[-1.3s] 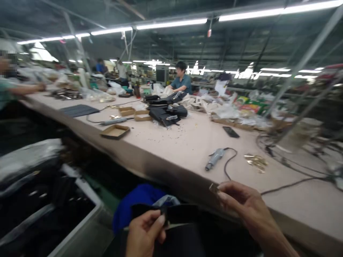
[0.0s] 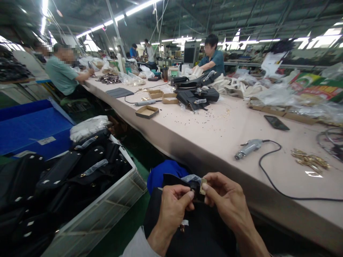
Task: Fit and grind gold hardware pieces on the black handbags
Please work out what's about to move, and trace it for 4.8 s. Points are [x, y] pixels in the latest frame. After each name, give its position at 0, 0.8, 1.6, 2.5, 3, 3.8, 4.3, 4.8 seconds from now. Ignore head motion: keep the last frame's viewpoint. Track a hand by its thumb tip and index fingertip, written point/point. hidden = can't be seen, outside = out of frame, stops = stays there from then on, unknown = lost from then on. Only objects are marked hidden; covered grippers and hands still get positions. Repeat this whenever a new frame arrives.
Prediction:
black handbag: [185, 225] [179, 224] [183, 228] [194, 224] [195, 227] [192, 230] [192, 233] [192, 235]
gold metal clasp piece: [203, 187] [192, 194] [193, 204] [196, 185] [198, 189] [196, 190] [196, 193] [194, 193]
left hand: [196, 192]/[197, 195] [193, 196]/[199, 198] [193, 196]/[194, 202] [194, 186]/[198, 194] [196, 189]/[195, 204] [193, 191]/[194, 203] [193, 189]/[188, 202] [191, 187]/[192, 198]
right hand: [203, 184]/[202, 183] [191, 186]/[192, 190] [198, 201]/[193, 202] [201, 191]/[197, 195] [201, 189]/[206, 203] [199, 189]/[207, 205] [198, 192]/[207, 205] [198, 201]/[201, 206]

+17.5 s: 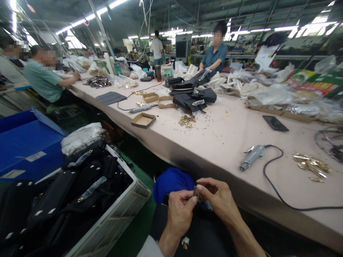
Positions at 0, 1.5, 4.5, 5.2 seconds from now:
gray corded rotary tool: [252, 157] [252, 157] [208, 111] [216, 111]
right hand: [196, 186]/[196, 186] [203, 195]/[195, 191] [200, 110]/[204, 108] [211, 105]/[215, 106]

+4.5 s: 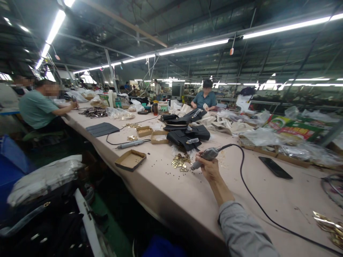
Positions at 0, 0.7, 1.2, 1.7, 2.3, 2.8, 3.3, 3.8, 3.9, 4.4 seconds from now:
gray corded rotary tool: [205, 158] [215, 159] [249, 254] outside outside outside outside outside outside outside
right hand: [197, 157]/[201, 153] [209, 153]/[213, 153] [232, 214]/[236, 211] [224, 237]/[228, 228] [221, 238]/[226, 230] outside/[220, 249] outside outside outside outside

